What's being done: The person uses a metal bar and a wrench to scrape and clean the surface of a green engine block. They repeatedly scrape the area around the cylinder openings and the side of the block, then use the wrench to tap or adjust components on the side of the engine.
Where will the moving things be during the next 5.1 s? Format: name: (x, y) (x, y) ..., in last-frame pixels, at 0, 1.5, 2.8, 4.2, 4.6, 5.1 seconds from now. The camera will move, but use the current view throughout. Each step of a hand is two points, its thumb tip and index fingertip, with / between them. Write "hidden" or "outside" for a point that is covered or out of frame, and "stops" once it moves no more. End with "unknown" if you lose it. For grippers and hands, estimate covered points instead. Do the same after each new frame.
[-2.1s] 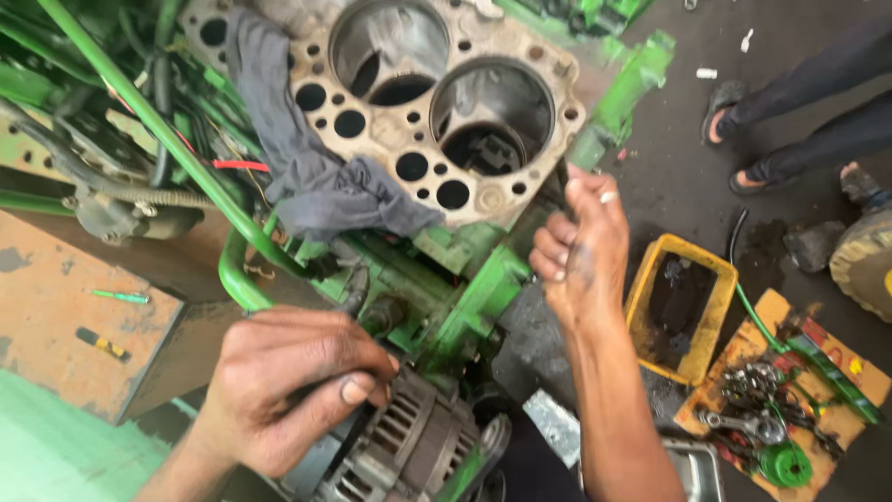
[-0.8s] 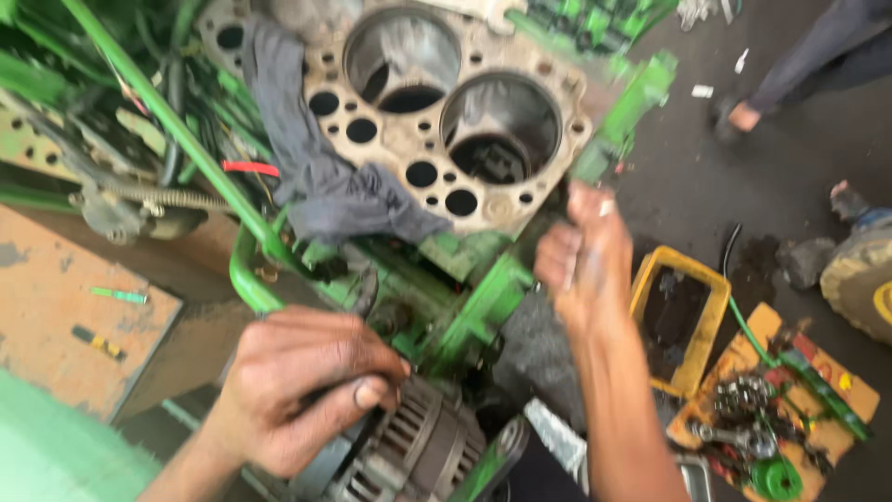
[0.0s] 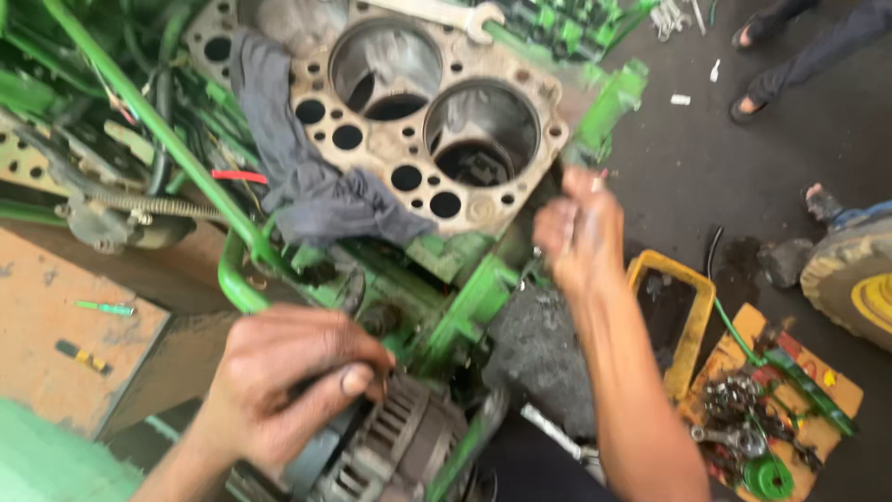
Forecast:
flat metal scraper bar: hidden (486, 209) (489, 191) (522, 154) (519, 148) (495, 193)
left hand: (362, 365)/(375, 354) (318, 273)/(329, 274) (258, 339)/(280, 336) (262, 347)/(280, 347) stops
right hand: (564, 182)/(574, 187) (502, 199)/(498, 202) (512, 179)/(508, 185) (523, 169)/(520, 177) (517, 169)/(516, 176) (509, 183)/(503, 189)

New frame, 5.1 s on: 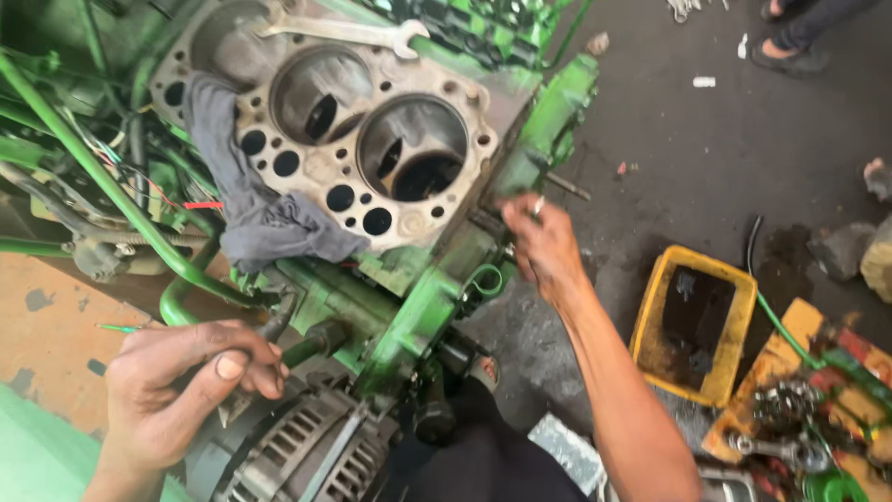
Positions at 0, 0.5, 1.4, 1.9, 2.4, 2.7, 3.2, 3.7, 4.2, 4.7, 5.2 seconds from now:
flat metal scraper bar: (498, 204) (508, 169) (512, 172) (515, 152) (521, 154) (518, 145) (522, 141) hidden hidden hidden hidden
left hand: (239, 352)/(262, 353) (231, 352)/(256, 353) (220, 362)/(246, 360) (226, 349)/(252, 346) (243, 347)/(267, 346) (241, 340)/(265, 338) (243, 336)/(267, 332) (249, 341)/(273, 338) (241, 345)/(265, 345) (239, 351)/(263, 350) (237, 355)/(262, 351)
right hand: (511, 193)/(507, 199) (510, 186)/(507, 191) (512, 187)/(508, 186) (525, 164)/(521, 159) (525, 160)/(520, 157) (522, 153)/(522, 147) (523, 153)/(519, 152) (535, 153)/(533, 165) (541, 147)/(538, 157) (548, 129)/(547, 142) (550, 123)/(549, 135)

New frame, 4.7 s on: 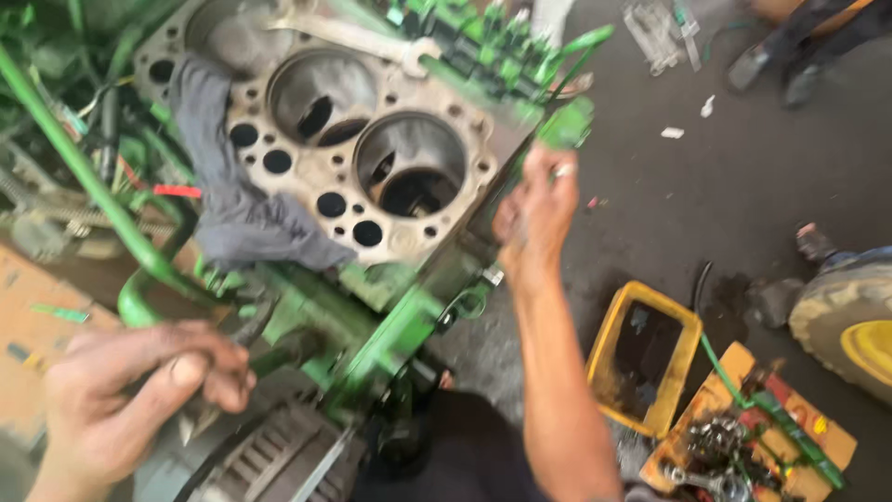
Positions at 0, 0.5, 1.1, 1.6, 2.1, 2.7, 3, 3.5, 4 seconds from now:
flat metal scraper bar: hidden hidden (544, 100) (532, 124) (521, 145) (525, 146) hidden hidden hidden
right hand: (540, 146)/(538, 159) (542, 140)/(540, 153) (549, 117)/(550, 133) (542, 138)/(541, 148) (530, 151)/(527, 157) (532, 148)/(526, 150) (540, 144)/(536, 155) (538, 145)/(532, 149) (544, 142)/(540, 154)

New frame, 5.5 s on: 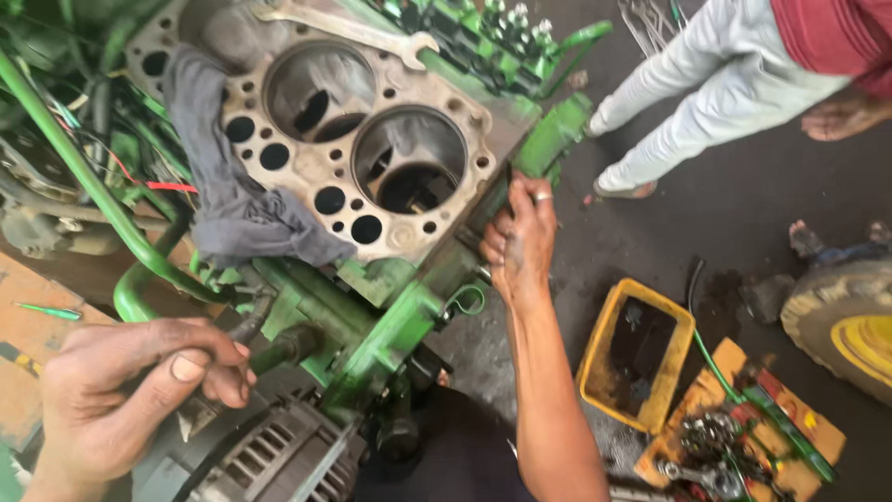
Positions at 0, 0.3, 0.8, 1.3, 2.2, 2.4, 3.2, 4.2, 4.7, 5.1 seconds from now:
flat metal scraper bar: (511, 174) (514, 171) (519, 169) (536, 153) (512, 179) (519, 180) (501, 196) hidden hidden hidden
right hand: (526, 173)/(528, 185) (525, 173)/(526, 185) (527, 175)/(522, 180) (538, 168)/(537, 182) (514, 196)/(518, 199) (521, 191)/(526, 203) (504, 202)/(501, 199) (496, 197)/(504, 211) (490, 188)/(497, 197) (466, 218)/(476, 228)

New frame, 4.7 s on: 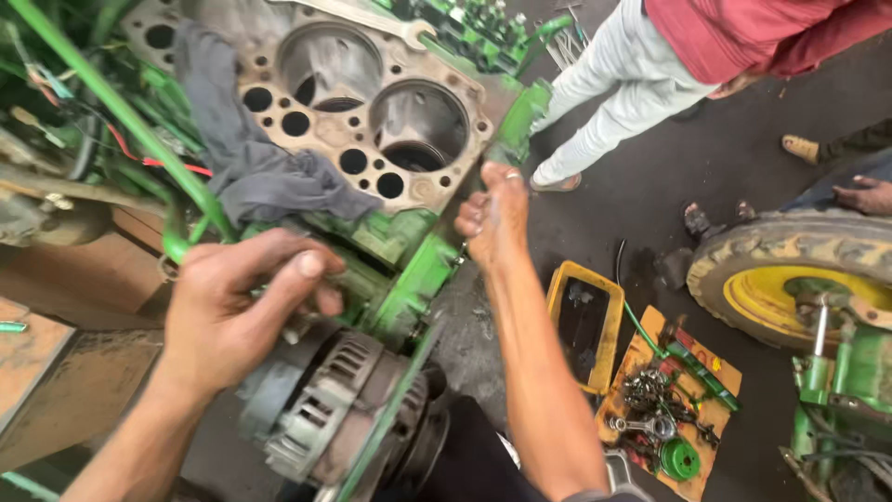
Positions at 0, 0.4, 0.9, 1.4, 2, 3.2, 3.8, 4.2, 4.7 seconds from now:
left hand: (322, 246)/(337, 255) (329, 241)/(339, 251) (340, 229)/(350, 239) (342, 218)/(352, 231) (340, 214)/(348, 228) (347, 211)/(357, 222) (340, 216)/(351, 227) stops
right hand: (496, 157)/(501, 165) (478, 183)/(485, 192) (483, 173)/(489, 179) (493, 168)/(498, 172) (495, 154)/(506, 171) (487, 175)/(496, 188) (481, 177)/(487, 189) (473, 189)/(485, 197) (478, 188)/(486, 193)

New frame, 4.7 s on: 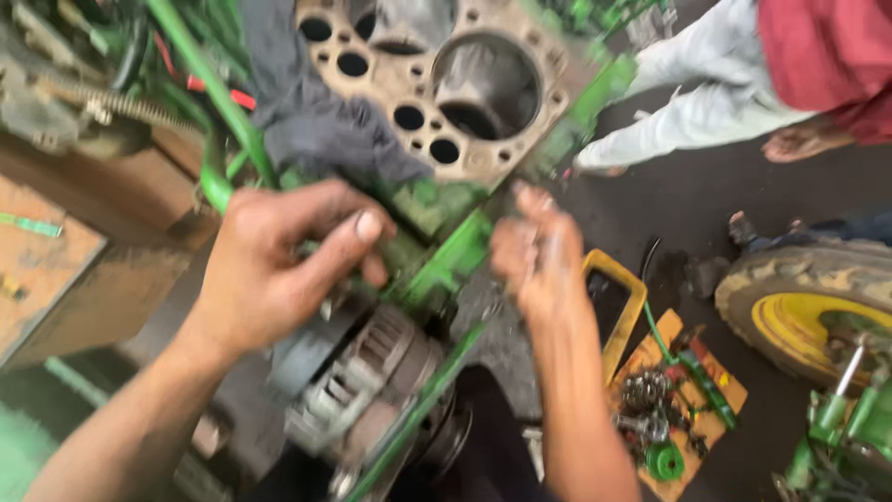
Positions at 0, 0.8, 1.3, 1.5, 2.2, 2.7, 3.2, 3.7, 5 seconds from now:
flat metal scraper bar: hidden (556, 282) (520, 302) (528, 296) (542, 411) (537, 408) (435, 370) (453, 356) (333, 156)
large silver open-end wrench: outside outside outside outside outside outside hidden hidden (413, 92)
left hand: (375, 227)/(387, 237) (376, 216)/(386, 226) (419, 237)/(422, 214) (448, 269)/(453, 240) (205, 337)/(241, 342) (333, 319)/(330, 302) (404, 318)/(405, 279) (431, 370)/(472, 320) (300, 210)/(320, 163)
right hand: (522, 202)/(529, 207) (579, 278)/(562, 261) (543, 309)/(529, 287) (545, 310)/(531, 284) (556, 433)/(552, 402) (543, 424)/(540, 397) (447, 402)/(450, 366) (461, 397)/(458, 376) (403, 131)/(409, 102)

